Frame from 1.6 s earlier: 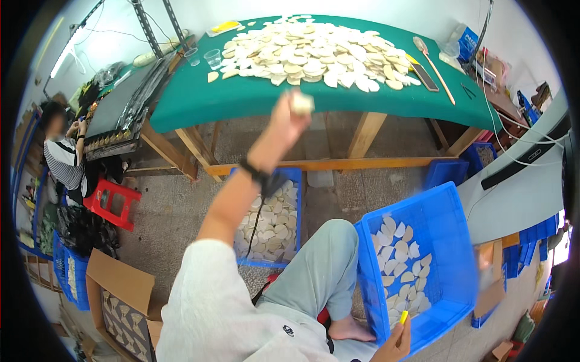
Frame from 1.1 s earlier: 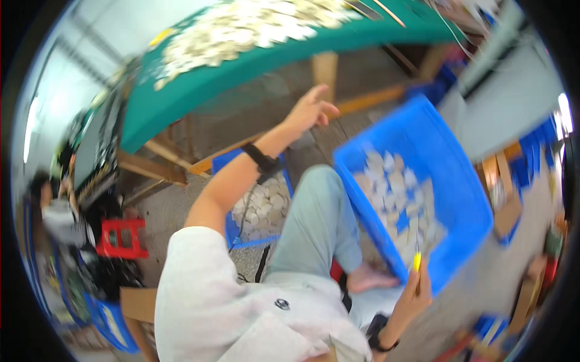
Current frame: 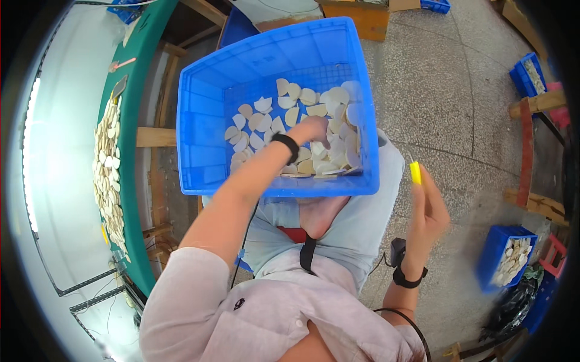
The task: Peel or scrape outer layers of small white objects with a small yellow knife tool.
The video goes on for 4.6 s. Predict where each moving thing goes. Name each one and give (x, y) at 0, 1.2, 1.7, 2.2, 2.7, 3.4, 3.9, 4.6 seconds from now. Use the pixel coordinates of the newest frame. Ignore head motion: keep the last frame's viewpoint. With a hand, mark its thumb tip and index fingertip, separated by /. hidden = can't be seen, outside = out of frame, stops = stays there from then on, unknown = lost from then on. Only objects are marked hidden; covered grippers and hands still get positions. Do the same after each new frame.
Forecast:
yellow utility knife: (416, 174) (243, 242) (245, 244) (245, 243) (244, 244) (246, 233) (241, 244) (242, 237)
white half-round piece: hidden (215, 230) (212, 232) (216, 232) (216, 236) (208, 241) (206, 232) (214, 234)
left hand: (322, 143)/(320, 134) (215, 239)/(226, 225) (211, 239)/(221, 226) (220, 236)/(223, 228) (217, 239)/(224, 232) (194, 218)/(210, 241) (202, 231)/(219, 233) (216, 234)/(226, 234)
right hand: (417, 184)/(426, 165) (254, 254)/(235, 232) (254, 255)/(238, 235) (254, 253)/(239, 233) (254, 254)/(239, 236) (252, 243)/(243, 223) (251, 254)/(235, 235) (253, 249)/(235, 230)

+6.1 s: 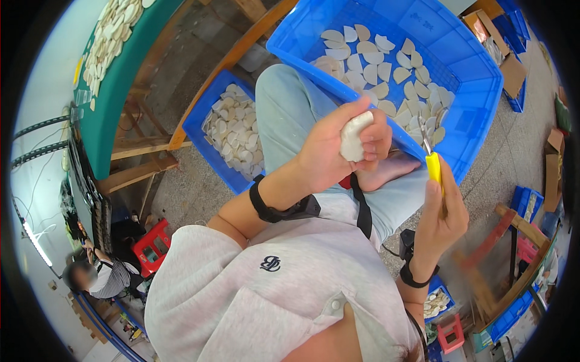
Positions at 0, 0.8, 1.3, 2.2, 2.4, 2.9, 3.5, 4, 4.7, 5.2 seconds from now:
yellow utility knife: (433, 167) (401, 168) (433, 158) (398, 167) (398, 167) (439, 155) (432, 160) (401, 173) (434, 162) (436, 163)
white half-round piece: (354, 137) (367, 138) (361, 139) (373, 128) (372, 130) (364, 141) (359, 139) (368, 136) (351, 138) (352, 130)
left hand: (357, 95)/(359, 139) (387, 142)/(382, 145) (353, 98)/(371, 140) (392, 139)/(391, 136) (389, 140)/(387, 135) (358, 95)/(377, 146) (351, 87)/(372, 145) (390, 152)/(385, 144) (360, 97)/(354, 141) (348, 82)/(360, 128)
right hand: (433, 181)/(439, 158) (399, 186)/(414, 159) (429, 170)/(442, 149) (396, 186)/(412, 157) (397, 184)/(412, 156) (431, 168)/(445, 147) (429, 174)/(440, 153) (399, 188)/(413, 160) (431, 174)/(443, 153) (435, 174)/(442, 154)

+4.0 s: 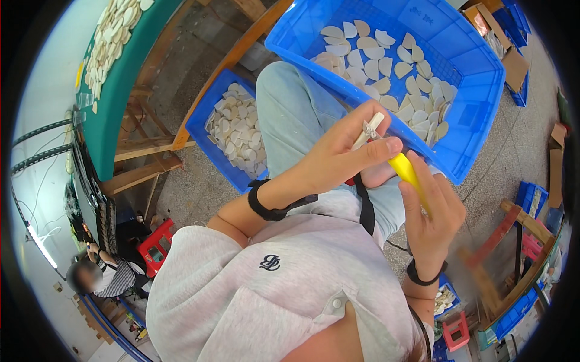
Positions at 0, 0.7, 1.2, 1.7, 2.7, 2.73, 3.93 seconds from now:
yellow utility knife: (402, 167) (437, 156) (439, 157) (424, 137) (440, 122) (440, 123) (468, 149)
white half-round piece: (368, 130) (350, 133) (351, 125) (245, 76) hidden hidden hidden
left hand: (391, 146)/(386, 139) (358, 91)/(353, 136) (346, 76)/(359, 122) (225, 56)/(246, 47) (391, 73)/(398, 62) (404, 68)/(410, 59) (470, 104)/(460, 94)
right hand: (400, 184)/(415, 154) (434, 168)/(446, 147) (437, 169)/(445, 148) (426, 149)/(430, 133) (442, 133)/(447, 126) (440, 132)/(446, 125) (458, 149)/(461, 140)

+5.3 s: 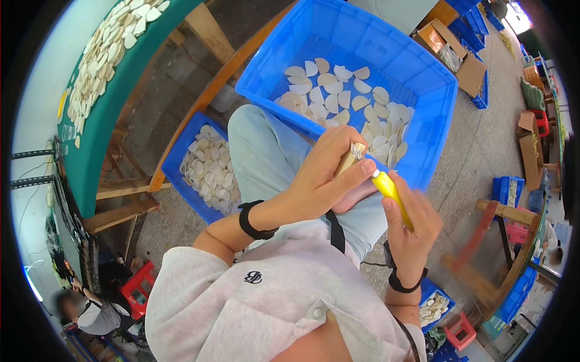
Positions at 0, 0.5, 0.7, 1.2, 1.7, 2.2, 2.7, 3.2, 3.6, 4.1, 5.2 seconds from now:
yellow utility knife: (384, 185) (377, 181) (395, 170) (368, 180) (369, 182) (369, 183) (370, 184) (369, 183) (405, 166) (366, 184) (366, 188)
beige half-round piece: (351, 158) (337, 162) (340, 146) (333, 150) (329, 158) (329, 159) (332, 160) (331, 164) (321, 161) (333, 158) (330, 169)
left hand: (368, 166)/(360, 161) (358, 163)/(345, 160) (343, 145)/(348, 160) (349, 155)/(344, 152) (352, 161)/(340, 161) (356, 166)/(342, 160) (354, 167)/(346, 158) (355, 166)/(342, 169) (317, 119)/(327, 164) (354, 162)/(350, 168) (355, 174)/(339, 176)
right hand: (383, 200)/(395, 174) (375, 198)/(387, 172) (387, 185)/(402, 162) (368, 196)/(381, 169) (368, 200)/(380, 170) (368, 198)/(380, 169) (368, 201)/(378, 173) (368, 202)/(378, 172) (401, 178)/(411, 161) (366, 200)/(374, 171) (365, 205)/(376, 176)

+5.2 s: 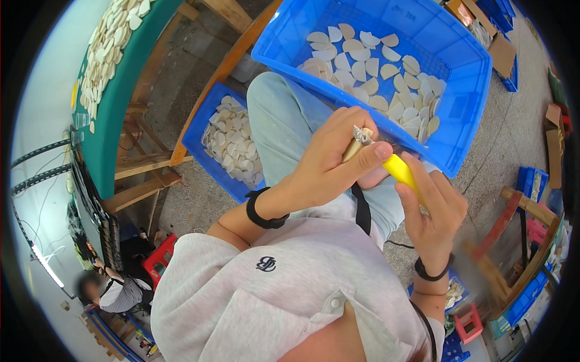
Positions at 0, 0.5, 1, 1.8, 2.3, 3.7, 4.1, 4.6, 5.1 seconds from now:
yellow utility knife: (397, 167) (418, 114) (402, 104) (429, 115) (398, 169) (411, 156) (442, 152) (419, 141) (430, 133)
beige half-round piece: (357, 144) (370, 132) (362, 150) (349, 152) (360, 143) (355, 138) (340, 141) (357, 180) (322, 131)
left hand: (386, 151)/(368, 151) (363, 122)/(383, 143) (344, 119)/(369, 159) (355, 101)/(352, 154) (386, 154)/(368, 138) (365, 142)/(358, 155) (331, 84)/(349, 148) (348, 107)/(361, 184) (324, 98)/(348, 113)
right hand: (395, 187)/(410, 155) (414, 138)/(416, 119) (391, 127)/(394, 108) (425, 133)/(415, 115) (395, 185)/(407, 153) (401, 175)/(413, 149) (430, 165)/(430, 146) (385, 169)/(384, 152) (405, 148)/(413, 150)

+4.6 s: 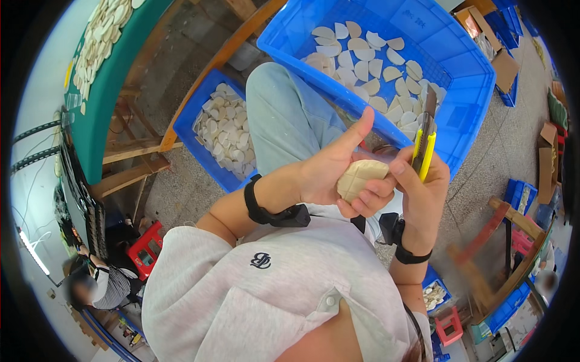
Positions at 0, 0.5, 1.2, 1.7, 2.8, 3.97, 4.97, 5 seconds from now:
yellow utility knife: (424, 145) (433, 138) (444, 135) (456, 157) (436, 157) (424, 175) (429, 168) (425, 169)
beige half-round piece: (361, 179) (325, 126) hidden hidden hidden hidden hidden hidden
cream half-round piece: (391, 73) (391, 73) (391, 73) (391, 73) (415, 116) (394, 149) (398, 123) (391, 129)
left hand: (357, 104)/(365, 184) (330, 92)/(353, 110) outside (390, 75)/(388, 64) (425, 145)/(425, 113) (413, 161)/(404, 141) (397, 103)/(390, 146) (404, 113)/(393, 149)
right hand: (389, 170)/(389, 153) (407, 151)/(414, 153) (429, 140)/(427, 138) (451, 165)/(449, 158) (428, 169)/(446, 147) (414, 185)/(433, 161) (424, 182)/(439, 157) (423, 183)/(439, 157)

